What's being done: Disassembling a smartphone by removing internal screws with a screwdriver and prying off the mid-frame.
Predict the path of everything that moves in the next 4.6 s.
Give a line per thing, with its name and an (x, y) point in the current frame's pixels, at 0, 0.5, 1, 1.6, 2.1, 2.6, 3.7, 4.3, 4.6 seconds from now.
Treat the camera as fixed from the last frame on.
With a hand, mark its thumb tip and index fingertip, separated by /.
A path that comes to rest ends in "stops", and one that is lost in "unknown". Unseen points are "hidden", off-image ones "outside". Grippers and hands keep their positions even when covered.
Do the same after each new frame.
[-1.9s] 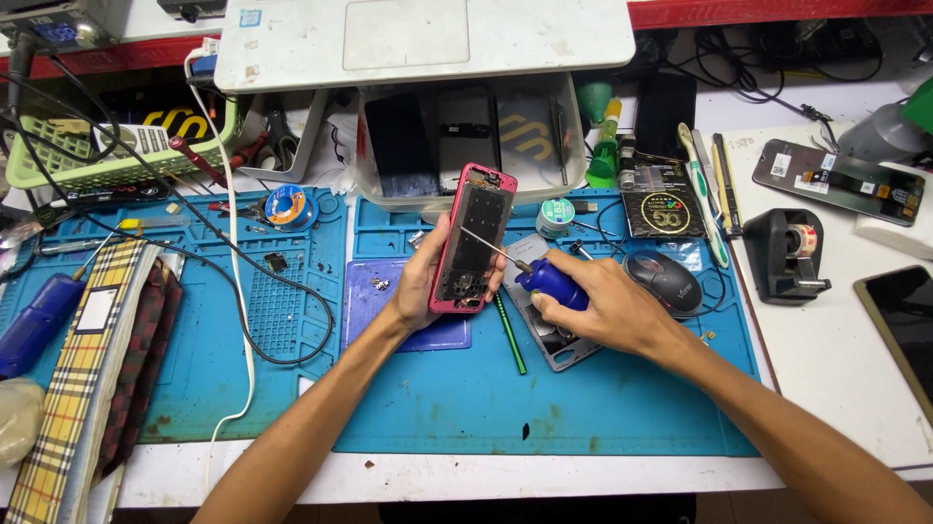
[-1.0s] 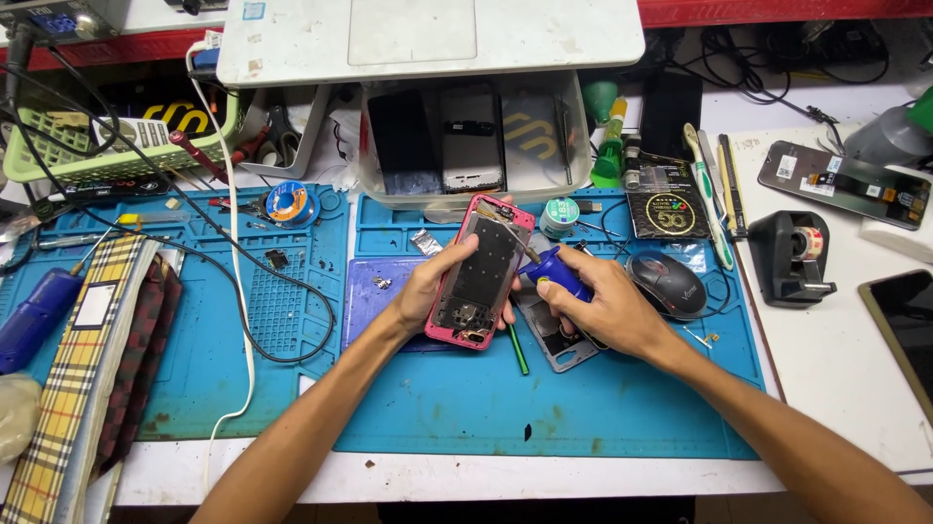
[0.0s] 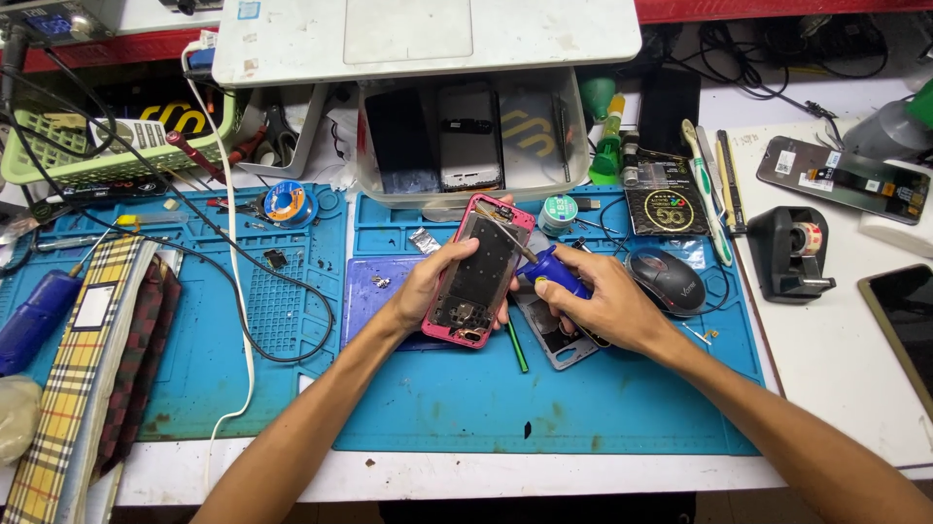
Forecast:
pink smartphone frame: (478, 272) (478, 273) (478, 273) (478, 273) (478, 272) (468, 258) stops
blue electric rotary tool with metal tip: (558, 277) (558, 277) (557, 279) (557, 279) (558, 278) (559, 280) (561, 291) (551, 304) (557, 296)
left hand: (475, 229)/(529, 255) (477, 229)/(534, 249) (475, 229)/(531, 251) (474, 232)/(527, 266) (466, 230)/(523, 268) (448, 217)/(506, 261) (451, 219)/(501, 253) (451, 220)/(503, 253) (426, 212)/(504, 261)
right hand: (540, 287)/(535, 281) (540, 287)/(535, 280) (543, 291)/(532, 273) (541, 291)/(531, 273) (540, 292)/(533, 281) (543, 296)/(536, 282) (539, 308)/(542, 297) (529, 321)/(534, 314) (533, 313)/(537, 315)

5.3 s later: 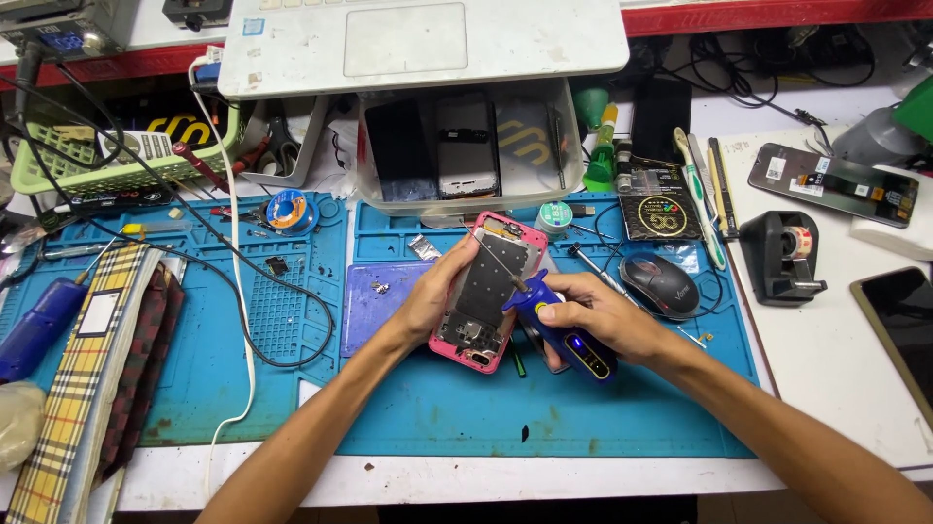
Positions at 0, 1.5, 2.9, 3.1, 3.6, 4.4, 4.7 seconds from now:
pink smartphone frame: (487, 293) (529, 299) (490, 245) (490, 247) (487, 243) (480, 239) (477, 238)
blue electric rotary tool with metal tip: (557, 322) (589, 302) (566, 305) (564, 307) (583, 305) (628, 298) (647, 295)
left hand: (490, 242)/(511, 226) (415, 208)/(412, 240) (447, 231)/(467, 220) (448, 229)/(469, 220) (441, 225)/(465, 218) (435, 223)/(458, 196) (430, 221)/(454, 195)
right hand: (543, 316)/(518, 317) (570, 309)/(544, 305) (543, 326)/(548, 285) (539, 326)/(546, 289) (560, 332)/(568, 298) (603, 325)/(619, 313) (625, 327)/(624, 281)

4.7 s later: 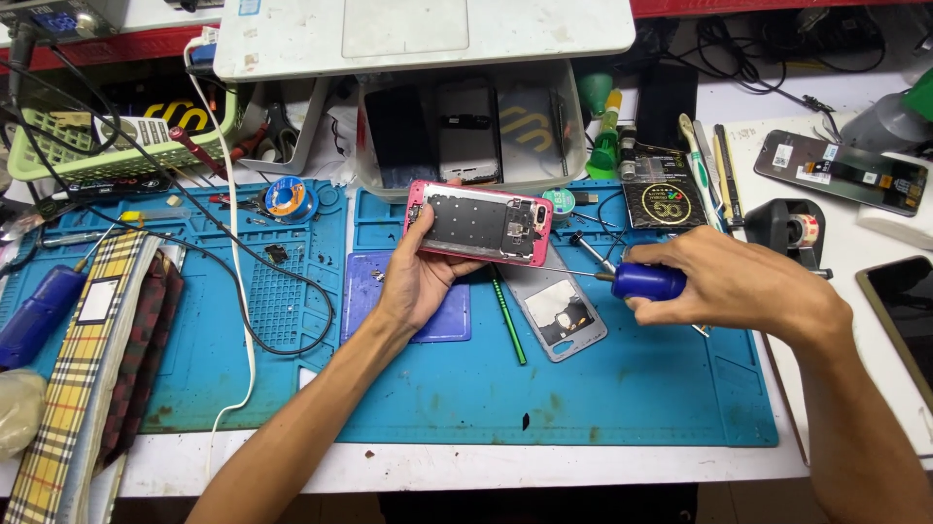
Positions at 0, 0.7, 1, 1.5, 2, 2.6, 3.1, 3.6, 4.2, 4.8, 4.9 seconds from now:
blue electric rotary tool with metal tip: (650, 281) (628, 278) (620, 282) (628, 282) (644, 279) (639, 284) (626, 284) (635, 291) (595, 286) stops
left hand: (431, 207)/(455, 180) (427, 205)/(449, 186) (459, 228)/(463, 207) (449, 223)/(459, 210) (451, 222)/(450, 185) (450, 223)/(460, 206) (450, 223)/(460, 207) (449, 224)/(455, 206) (440, 213)/(470, 194) (441, 214)/(465, 203) (441, 212)/(466, 201)
right hand: (628, 313)/(627, 268) (604, 301)/(607, 284) (597, 308)/(597, 283) (608, 310)/(625, 302) (619, 306)/(619, 283) (616, 309)/(616, 282) (602, 309)/(604, 284) (613, 317)/(607, 291) (573, 311)/(571, 274) stops

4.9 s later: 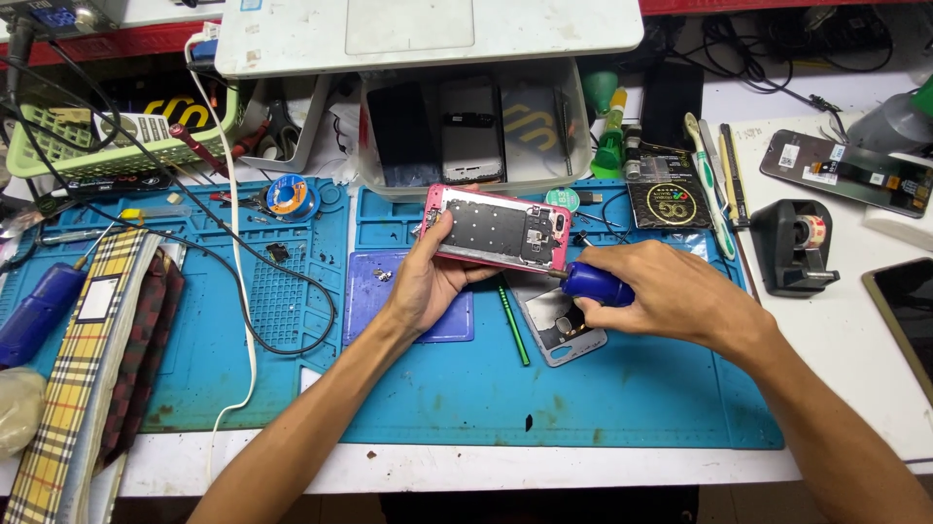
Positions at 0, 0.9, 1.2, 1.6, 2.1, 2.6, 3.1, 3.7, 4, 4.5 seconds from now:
pink smartphone frame: (496, 231) (494, 230) (496, 231) (500, 232) (500, 232) (511, 241) (514, 263) (418, 191) stops
blue electric rotary tool with metal tip: (601, 287) (592, 291) (583, 294) (584, 292) (586, 293) (606, 320) (604, 266) (570, 277) (567, 276) (559, 282)
left hand: (446, 211)/(470, 200) (445, 212)/(470, 199) (448, 211)/(474, 200) (453, 213)/(482, 201) (453, 212)/(479, 201) (466, 229)/(473, 208) (523, 302)/(526, 248) (454, 216)/(425, 173) (450, 207)/(430, 173) (442, 209)/(422, 172)
right hand: (575, 313)/(573, 272) (570, 316)/(570, 278) (558, 317)/(561, 284) (561, 315)/(561, 279) (564, 321)/(565, 284) (593, 350)/(557, 319) (584, 282)/(563, 256) (549, 289)/(556, 267) (546, 292)/(556, 265) (536, 296)/(549, 268)

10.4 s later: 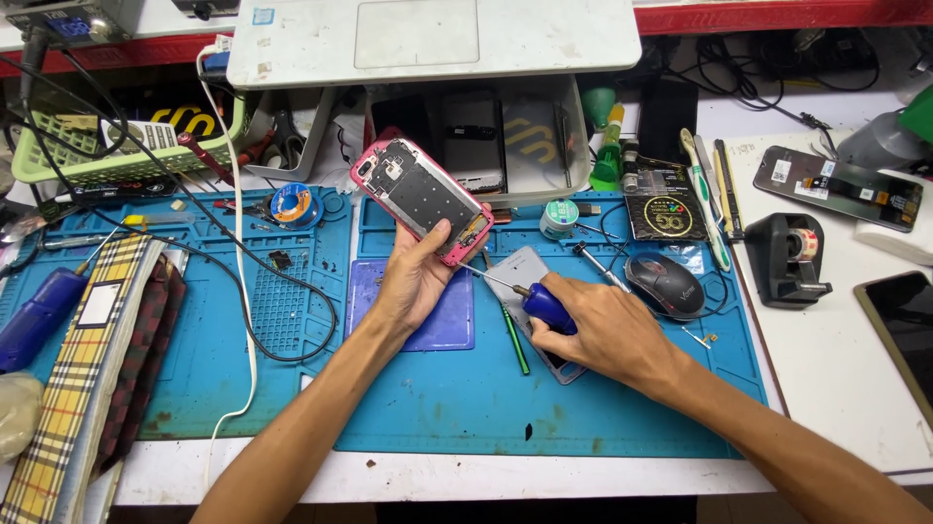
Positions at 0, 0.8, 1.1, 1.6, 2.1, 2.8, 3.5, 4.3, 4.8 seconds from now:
pink smartphone frame: (421, 202) (426, 203) (425, 199) (418, 197) (438, 210) (462, 259) (464, 267) (459, 262) (458, 261)
blue electric rotary tool with metal tip: (551, 309) (550, 312) (549, 314) (549, 310) (564, 298) (565, 289) stops
left hand: (447, 223)/(426, 187) (453, 227)/(430, 188) (455, 227)/(432, 192) (451, 225)/(428, 190) (464, 245)/(455, 199) (444, 224)/(504, 249) (453, 227)/(509, 257) (454, 226)/(494, 211) (452, 225)/(497, 214)
right hand: (524, 321)/(538, 289) (523, 323)/(536, 292) (524, 327)/(536, 295) (523, 320)/(535, 290) (540, 319)/(548, 282) (547, 301)/(546, 292) (541, 295)/(541, 307) stops

